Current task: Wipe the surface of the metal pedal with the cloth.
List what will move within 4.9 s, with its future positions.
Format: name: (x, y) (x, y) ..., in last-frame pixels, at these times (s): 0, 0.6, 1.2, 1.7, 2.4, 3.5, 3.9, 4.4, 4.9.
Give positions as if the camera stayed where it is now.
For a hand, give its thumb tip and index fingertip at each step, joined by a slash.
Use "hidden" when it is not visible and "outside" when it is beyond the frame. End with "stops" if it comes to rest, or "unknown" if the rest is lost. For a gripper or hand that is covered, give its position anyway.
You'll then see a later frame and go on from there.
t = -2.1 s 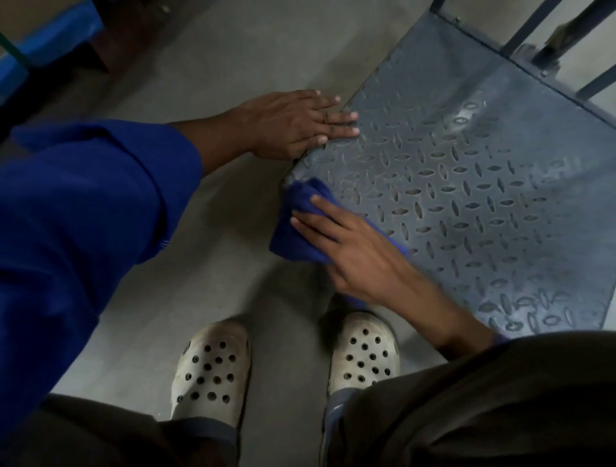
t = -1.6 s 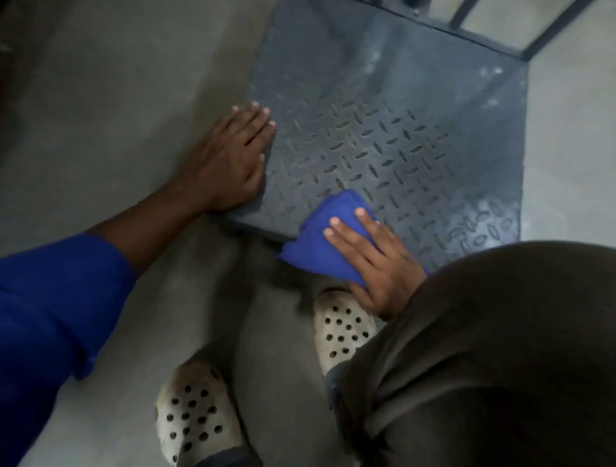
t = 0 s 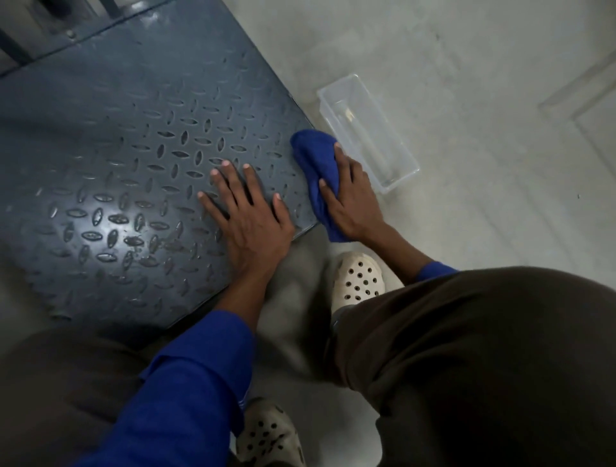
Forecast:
blue cloth: (320, 173) (324, 196) (318, 175) (319, 172) (328, 190) (231, 70) (273, 119) (283, 114) (252, 137)
left hand: (274, 193)/(240, 164) (272, 193)/(240, 165) (273, 194)/(241, 164) (272, 194)/(241, 165) (272, 195)/(241, 166) (237, 116)/(211, 91) (244, 131)/(243, 122) (292, 116)/(257, 98) (246, 148)/(227, 129)
right hand: (324, 174)/(340, 143) (325, 205)/(334, 170) (323, 169)/(324, 139) (328, 166)/(326, 138) (333, 189)/(335, 160) (228, 58)/(225, 23) (261, 121)/(264, 67) (303, 127)/(302, 96) (283, 151)/(273, 133)

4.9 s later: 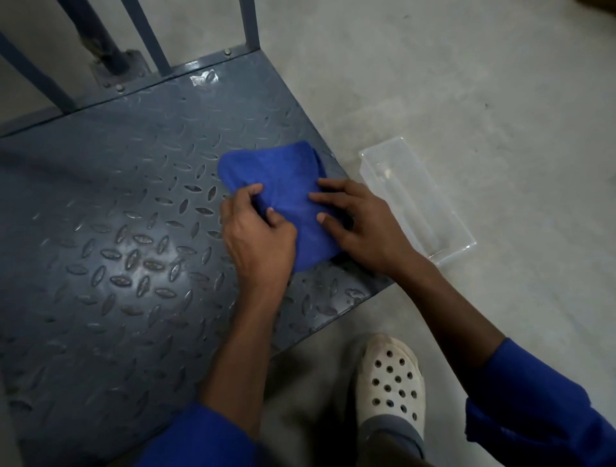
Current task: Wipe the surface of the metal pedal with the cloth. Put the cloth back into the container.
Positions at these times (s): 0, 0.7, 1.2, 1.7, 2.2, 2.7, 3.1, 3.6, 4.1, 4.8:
blue cloth: (287, 197) (296, 202) (281, 195) (291, 207) (287, 209) (283, 210) (284, 208) (334, 221) (330, 222) (439, 174)
left hand: (279, 209)/(260, 187) (291, 174)/(267, 176) (267, 195)/(217, 158) (261, 172)/(239, 162) (293, 233)/(265, 202) (308, 252)/(279, 220) (301, 250)/(287, 225) (321, 265)/(326, 237) (341, 285)/(351, 258) (452, 237)/(464, 215)
right hand: (321, 215)/(311, 194) (323, 211)/(316, 180) (323, 203)/(317, 168) (319, 194)/(310, 156) (307, 195)/(298, 163) (290, 203)/(285, 177) (307, 202)/(293, 187) (374, 209)/(349, 197) (350, 226)/(331, 215) (484, 166)/(450, 164)

